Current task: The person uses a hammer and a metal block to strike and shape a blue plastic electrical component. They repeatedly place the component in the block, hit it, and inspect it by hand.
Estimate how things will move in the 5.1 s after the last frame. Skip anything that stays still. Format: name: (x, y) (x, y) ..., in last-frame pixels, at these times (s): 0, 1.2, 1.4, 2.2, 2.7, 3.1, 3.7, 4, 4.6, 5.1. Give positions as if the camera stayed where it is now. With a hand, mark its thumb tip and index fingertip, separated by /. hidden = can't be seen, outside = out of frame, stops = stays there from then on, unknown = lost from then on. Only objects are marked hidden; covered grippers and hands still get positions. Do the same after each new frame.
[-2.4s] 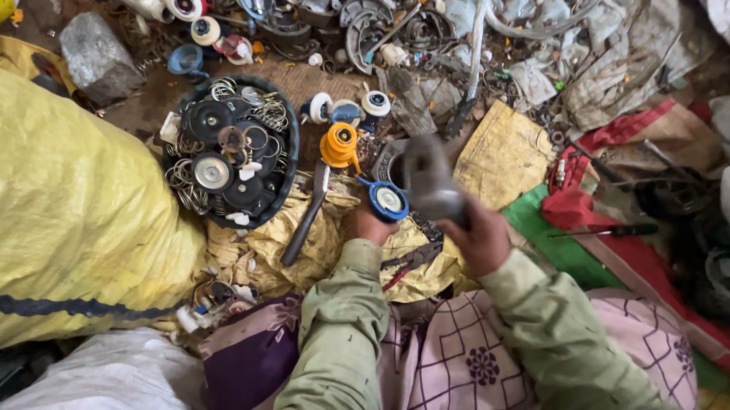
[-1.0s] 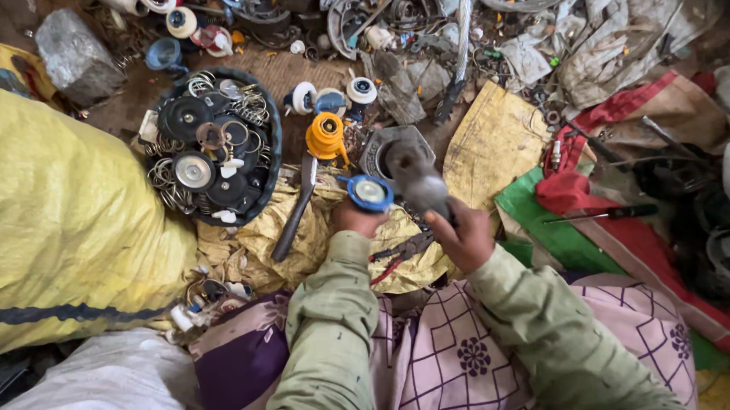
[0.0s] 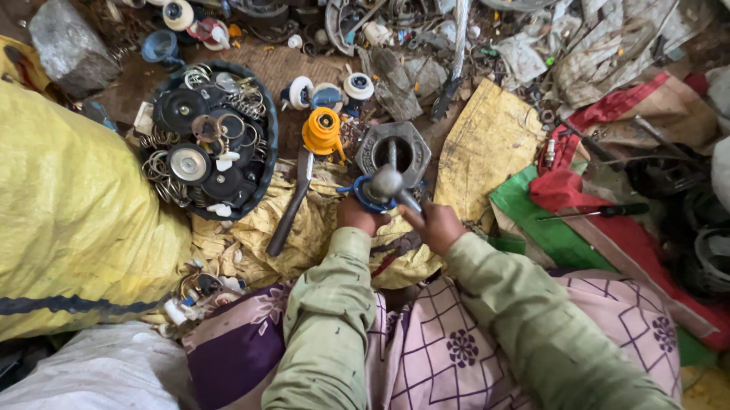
metal hammer: (391, 186) (415, 196) (394, 169) (425, 162) (428, 157) (423, 160) (434, 163) (376, 188) (382, 188) (445, 202)
black rubber diaphragm with metal disc: hidden (377, 196) (376, 195) (368, 188) (368, 187) (361, 188) (367, 188) stops
left hand: (402, 212)/(381, 182) (400, 212)/(378, 187) (397, 214)/(374, 190) (387, 208)/(364, 184) (386, 198)/(349, 171) (375, 185)/(339, 179) (389, 189)/(357, 173) (389, 201)/(354, 175) (387, 200)/(351, 179) (351, 163)/(357, 164)
right hand: (401, 212)/(422, 220) (407, 208)/(419, 200) (406, 201)/(428, 216) (427, 183)/(427, 213) (430, 180)/(425, 213) (426, 183)/(426, 216) (433, 196)/(429, 204) (390, 211)/(419, 218) (393, 209)/(419, 222) (416, 201)/(417, 187)

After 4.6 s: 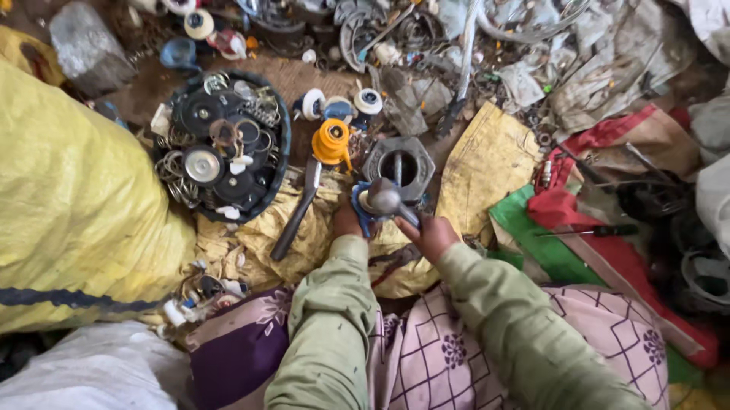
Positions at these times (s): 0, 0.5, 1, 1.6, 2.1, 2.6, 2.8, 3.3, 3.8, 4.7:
metal hammer: (387, 199) (453, 213) (447, 190) (439, 182) (405, 177) (378, 195) (390, 192) (386, 187) (486, 178) (385, 180)
left hand: (390, 211)/(356, 190) (359, 173)/(364, 175) (350, 174)/(369, 176) (338, 182)/(361, 178) (342, 176)/(368, 175) (337, 181)/(360, 184) (353, 178)/(363, 183) (381, 198)/(355, 187) (389, 201)/(354, 189) (387, 207)/(354, 189)
right hand: (397, 220)/(421, 234) (425, 210)/(426, 198) (427, 213)/(430, 226) (441, 219)/(437, 226) (414, 203)/(430, 222) (394, 215)/(414, 218) (401, 213)/(420, 228) (402, 205)/(419, 212) (449, 176)/(473, 166) (393, 196)/(412, 210)

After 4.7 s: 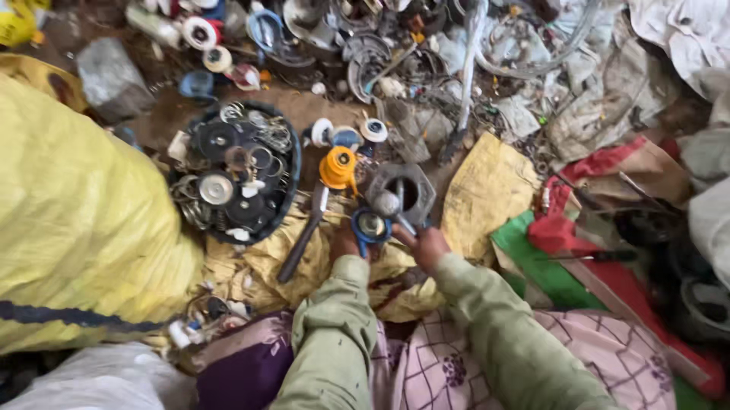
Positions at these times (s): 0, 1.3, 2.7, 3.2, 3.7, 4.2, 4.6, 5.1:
blue plastic regulator housing: (371, 227) (375, 227) (473, 269) (458, 278) (455, 280) stops
metal hammer: (389, 204) (471, 212) (492, 254) stops
black rubber diaphragm with metal disc: (371, 224) (376, 223) (479, 266) (464, 273) (460, 275) stops
broken blue plastic fragments: hidden hidden (382, 227) (381, 206) (381, 205) (380, 203) (369, 197) (363, 206)
left hand: (392, 230)/(359, 212) (395, 234)/(361, 222) (385, 235)/(384, 219) (388, 205)/(384, 203) (382, 217)/(388, 209) (383, 208)/(378, 205) (366, 183)/(370, 184) (398, 239)/(372, 227)
right hand: (398, 220)/(416, 234) (473, 253)/(469, 278) (496, 238)/(461, 243) (479, 245)/(459, 251) (474, 246)/(460, 253) (472, 245)/(461, 251) stops

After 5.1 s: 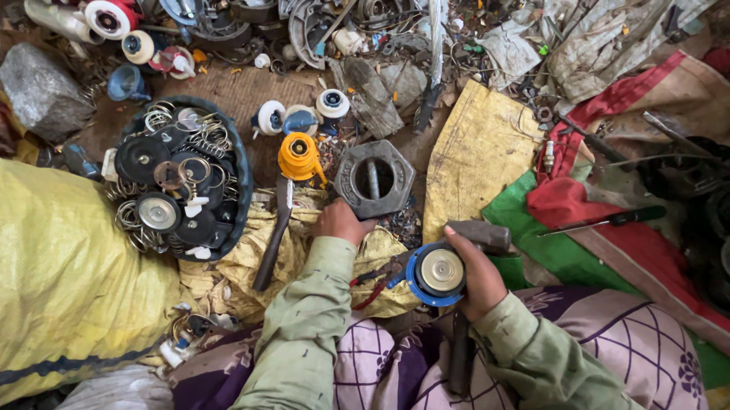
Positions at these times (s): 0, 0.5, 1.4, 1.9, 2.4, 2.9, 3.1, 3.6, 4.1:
blue plastic regulator housing: (436, 277) (435, 278) (427, 280) (423, 281) (425, 281) (426, 276) (422, 274) (420, 270) (429, 264)
black rubber diaphragm with metal disc: (440, 270) (440, 272) (432, 273) (427, 276) (429, 274) (432, 270) (428, 269) (425, 265) (433, 261)
broken blue plastic fragments: (325, 203) (320, 215) hidden hidden hidden (317, 132) (312, 142) (298, 178) (365, 272)
left hand: (380, 224)/(352, 213) (326, 203)/(336, 202) (412, 209)/(406, 209) (413, 220)/(406, 197) (428, 216)/(420, 214) (338, 123)/(335, 124) (362, 120)/(344, 119) (285, 146)/(296, 158) (375, 246)/(385, 239)
right hand: (451, 233)/(440, 241) (448, 233)/(438, 240) (440, 237)/(429, 243) (434, 238)/(424, 247) (438, 239)/(427, 245) (437, 235)/(427, 240) (435, 234)/(427, 241) (432, 230)/(423, 236) (458, 222)/(439, 232)

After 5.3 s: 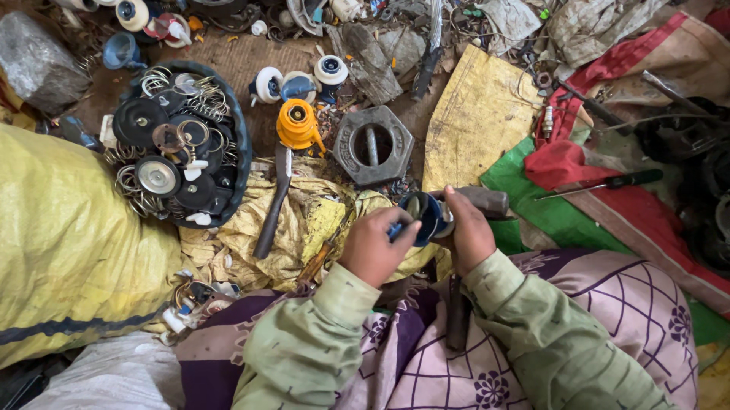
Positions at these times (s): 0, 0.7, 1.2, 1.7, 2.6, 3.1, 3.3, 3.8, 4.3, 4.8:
blue plastic regulator housing: (425, 219) (429, 219) (426, 221) (428, 219) (434, 205) (469, 242) (479, 259) (477, 271) (479, 271) (487, 239)
black rubber diaphragm with metal disc: (412, 208) (283, 157) (171, 154) stops
broken blue plastic fragments: (395, 230) (243, 187) (244, 194) (350, 207) (318, 258) outside outside outside hidden hidden
left hand: (419, 225)/(410, 224) (272, 171)/(271, 173) (218, 171)/(228, 165) (372, 193)/(375, 188) (283, 229)/(318, 217) outside/(211, 400) outside outside outside (325, 229)/(326, 222)
right hand: (455, 191)/(433, 195) (458, 189)/(440, 192) (456, 191)/(441, 192) (461, 188)/(439, 192) (466, 168)/(444, 175) (516, 207)/(463, 203) (525, 228)/(470, 218) (523, 237)/(481, 225) (522, 236)/(471, 226) (535, 214)/(480, 209)

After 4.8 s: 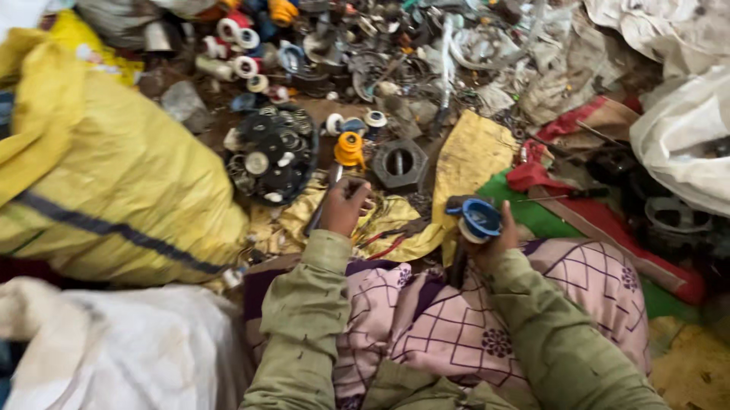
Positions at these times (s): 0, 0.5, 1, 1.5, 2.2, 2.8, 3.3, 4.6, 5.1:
blue plastic regulator housing: (479, 220) (474, 198) (468, 202) (467, 206) (471, 220) (478, 201) (474, 202) (393, 159) (449, 184)
metal hammer: (459, 264) (459, 264) (459, 264) (459, 264) (459, 264) (459, 264) (459, 264) (447, 208) (452, 239)
red-handled pliers: (396, 235) (407, 231) (413, 242) (362, 179) (447, 234) (434, 232) (437, 229) (388, 189) (417, 223)
left hand: (367, 185)/(368, 186) (404, 240)/(388, 235) (408, 256)/(400, 251) (363, 193)/(374, 170) (428, 241)/(445, 239) (432, 239)/(433, 244) (444, 257)/(439, 252) (395, 205)/(386, 201) (412, 255)/(418, 250)
right hand: (511, 197)/(474, 198) (506, 189)/(469, 185) (499, 190)/(470, 188) (509, 188)/(478, 182) (515, 192)/(485, 190) (538, 187)/(505, 186) (539, 186)/(509, 187) (456, 196)/(452, 197) (492, 184)/(465, 181)

